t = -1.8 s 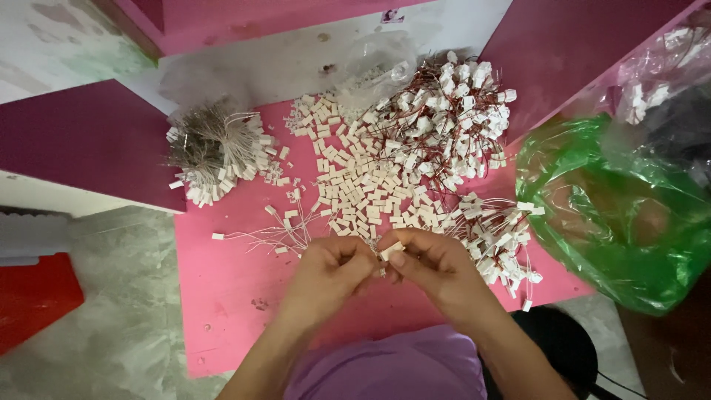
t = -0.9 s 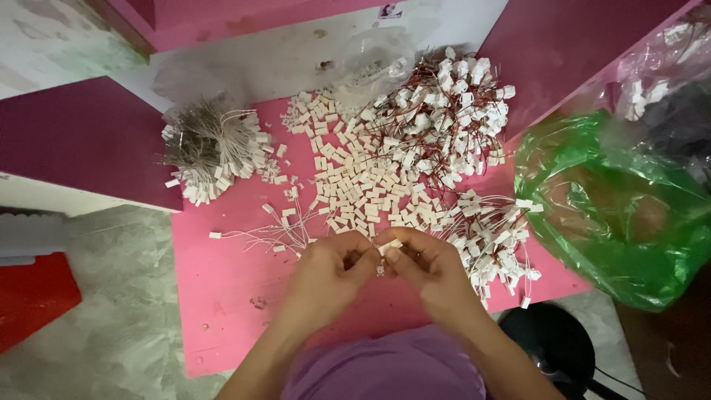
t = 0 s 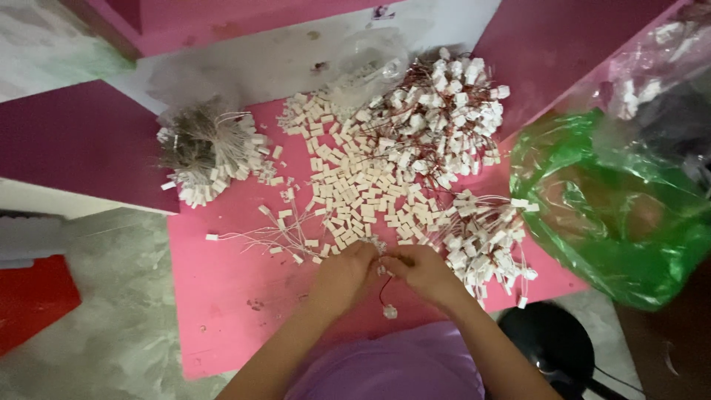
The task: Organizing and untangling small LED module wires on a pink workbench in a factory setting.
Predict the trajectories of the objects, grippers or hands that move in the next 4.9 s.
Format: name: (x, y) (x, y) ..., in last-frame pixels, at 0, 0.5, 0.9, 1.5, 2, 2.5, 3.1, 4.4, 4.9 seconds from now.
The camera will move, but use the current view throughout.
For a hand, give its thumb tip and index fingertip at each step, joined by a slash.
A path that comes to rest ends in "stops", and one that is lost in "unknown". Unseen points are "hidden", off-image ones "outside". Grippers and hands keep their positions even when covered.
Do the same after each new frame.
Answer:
small cream connector housing: (392, 259) (396, 263) (391, 251) (386, 249) (400, 250) (396, 254) (384, 232) hidden (383, 230)
red wire with white plug: (388, 306) (397, 310) (392, 298) (386, 283) (380, 270) (406, 295) (379, 277) hidden hidden
white wire with small white connector: hidden hidden hidden hidden hidden hidden (336, 220) (351, 229) (353, 233)
left hand: (374, 268)/(371, 258) (380, 253)/(378, 240) (383, 260)/(385, 241) (381, 259)/(380, 240) (281, 233)/(285, 228) (291, 214)/(292, 213) (353, 229)/(357, 226) (373, 239)/(366, 246) (353, 222)/(360, 219)
right hand: (386, 261)/(381, 259) (392, 250)/(383, 253) (396, 240)/(392, 240) (392, 237)/(394, 242) (406, 230)/(400, 235) (393, 233)/(386, 245) (380, 212)/(368, 210) (378, 215)/(369, 221) (393, 214)/(379, 227)

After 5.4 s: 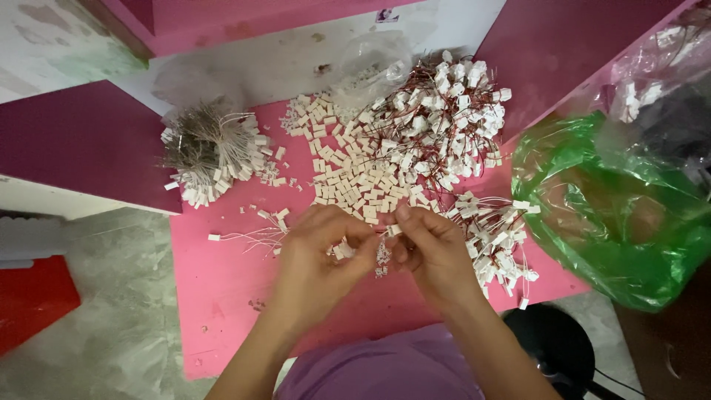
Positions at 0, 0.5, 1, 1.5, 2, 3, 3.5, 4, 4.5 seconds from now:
small cream connector housing: (393, 230) (388, 234) (382, 241) (387, 241) (387, 243) (430, 250) (417, 254) (393, 256) (394, 245)
left hand: (371, 241)/(367, 238) (373, 241)/(368, 237) (370, 250)/(368, 244) (374, 254)/(373, 242) (374, 253)/(372, 241) (361, 259)/(367, 249) (368, 258)/(368, 251) (378, 251)/(379, 242) (382, 248)/(385, 228)
right hand: (407, 209)/(389, 226) (395, 216)/(383, 229) (385, 221)/(379, 244) (394, 224)/(382, 240) (394, 226)/(382, 240) (435, 233)/(429, 245) (416, 238)/(426, 264) (393, 243)/(386, 252) (400, 231)/(393, 237)

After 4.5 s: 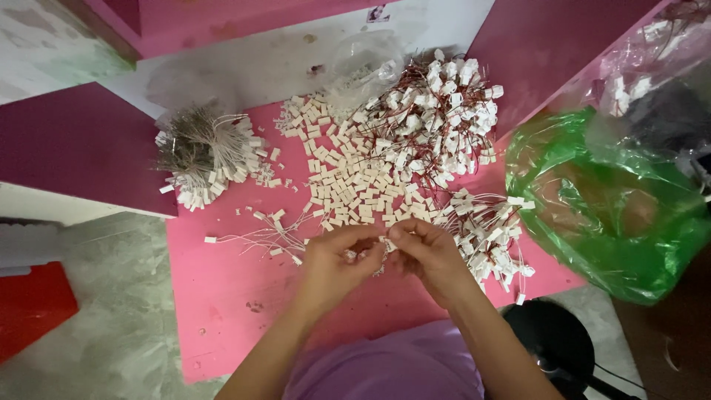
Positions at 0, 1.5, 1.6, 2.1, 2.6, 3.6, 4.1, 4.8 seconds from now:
tangled bunch of red wires with white plugs: (434, 116) (434, 116) (434, 116) (435, 105) (430, 99) (430, 108) stops
left hand: (377, 248)/(380, 228) (332, 274)/(332, 268) (335, 272)/(333, 266) (342, 251)/(343, 247) (321, 247)/(322, 237) (336, 231)/(333, 232) (344, 167)/(353, 161) (341, 175)/(347, 168)
right hand: (395, 231)/(388, 237) (424, 180)/(439, 168) (423, 183)/(450, 169) (411, 152)/(463, 78) (455, 90)/(448, 77) (383, 223)/(378, 205) (382, 207)/(389, 213) (390, 194)/(386, 200)

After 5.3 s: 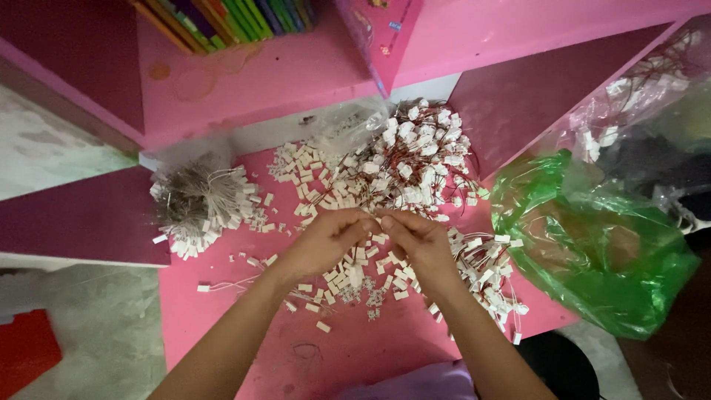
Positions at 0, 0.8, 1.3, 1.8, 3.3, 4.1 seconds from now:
red wire with white plug: (355, 267) (333, 301) (351, 322) (331, 342) (312, 349) (315, 339)
left hand: (370, 226)/(376, 231) (362, 258)/(372, 266) (361, 263)/(372, 267) (363, 278)/(373, 286) (357, 290)/(359, 304) (357, 290)/(364, 298)
right hand: (385, 221)/(377, 215) (377, 249)/(370, 244) (383, 249)/(375, 253) (373, 256)/(370, 267) (374, 288)/(363, 283) (381, 288)/(373, 273)

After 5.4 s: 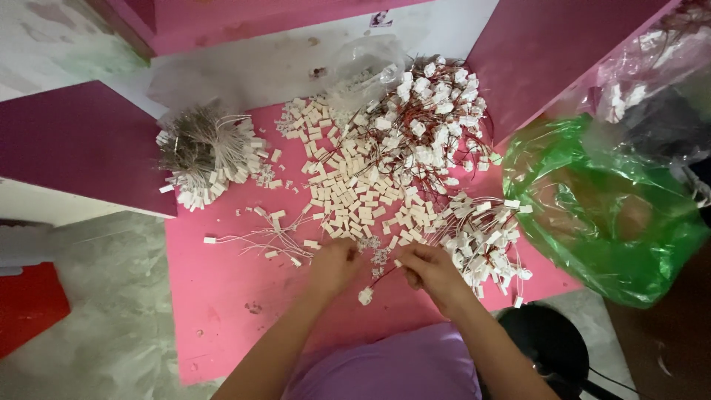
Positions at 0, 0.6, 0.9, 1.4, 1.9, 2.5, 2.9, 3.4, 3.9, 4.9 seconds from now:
red wire with white plug: (368, 293) hidden hidden hidden hidden hidden hidden hidden (382, 293) (354, 351)
small cream connector housing: (398, 262) (394, 259) (392, 257) (388, 253) (397, 256) (395, 239) (391, 240) (383, 246) (417, 247) (357, 293)
left hand: (352, 258)/(351, 252) (370, 248)/(373, 237) (373, 251)/(380, 236) (372, 246)/(371, 233) (378, 244)/(377, 229) (376, 248)/(382, 230) (372, 250)/(379, 230) (371, 258)/(376, 239) (324, 269)/(323, 263) (297, 197)/(300, 192)
right hand: (400, 256)/(396, 261) (386, 242)/(375, 246) (386, 245)/(377, 249) (387, 241)/(377, 249) (392, 240)/(383, 246) (410, 230)/(390, 230) (402, 232)/(392, 237) (391, 233)/(386, 245) (416, 226)/(418, 243) (340, 277)/(323, 264)

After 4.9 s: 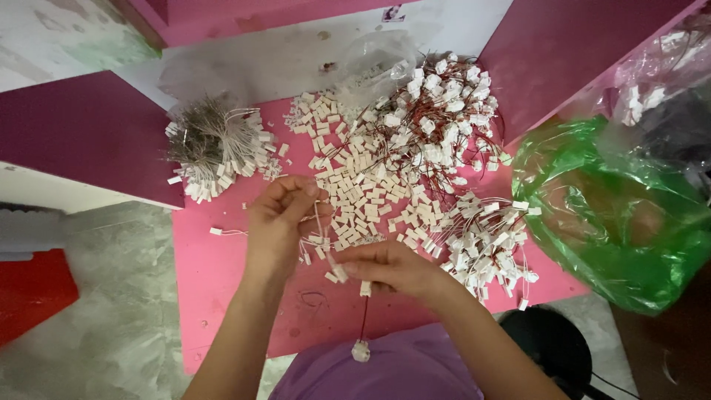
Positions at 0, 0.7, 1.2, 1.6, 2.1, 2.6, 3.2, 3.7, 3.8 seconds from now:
red wire with white plug: (361, 346) (394, 352) (364, 333) (388, 287) (382, 288) (380, 293) (368, 295) hidden hidden
small cream connector housing: (366, 288) (386, 273) (383, 285) (417, 245) (412, 251) (411, 254) (409, 241) (398, 246) (392, 248)
white wire with small white connector: (323, 236) (364, 247) (351, 244) (395, 226) (396, 226) (396, 230) (395, 246) (386, 238) (382, 237)
left hand: (310, 190)/(313, 186) (357, 242)/(365, 244) (353, 206)/(362, 209) (378, 241)/(387, 242) (389, 250)/(400, 255) (389, 248)/(398, 259) (380, 264)/(383, 279) (386, 262)/(386, 277) (385, 262)/(386, 275)
right hand: (350, 271)/(333, 259) (371, 252)/(361, 255) (369, 267)/(358, 262) (414, 216)/(406, 216) (406, 226)/(401, 225) (407, 229)/(402, 231) (417, 213)/(405, 229) (398, 228)/(393, 231) (390, 231)/(385, 232)

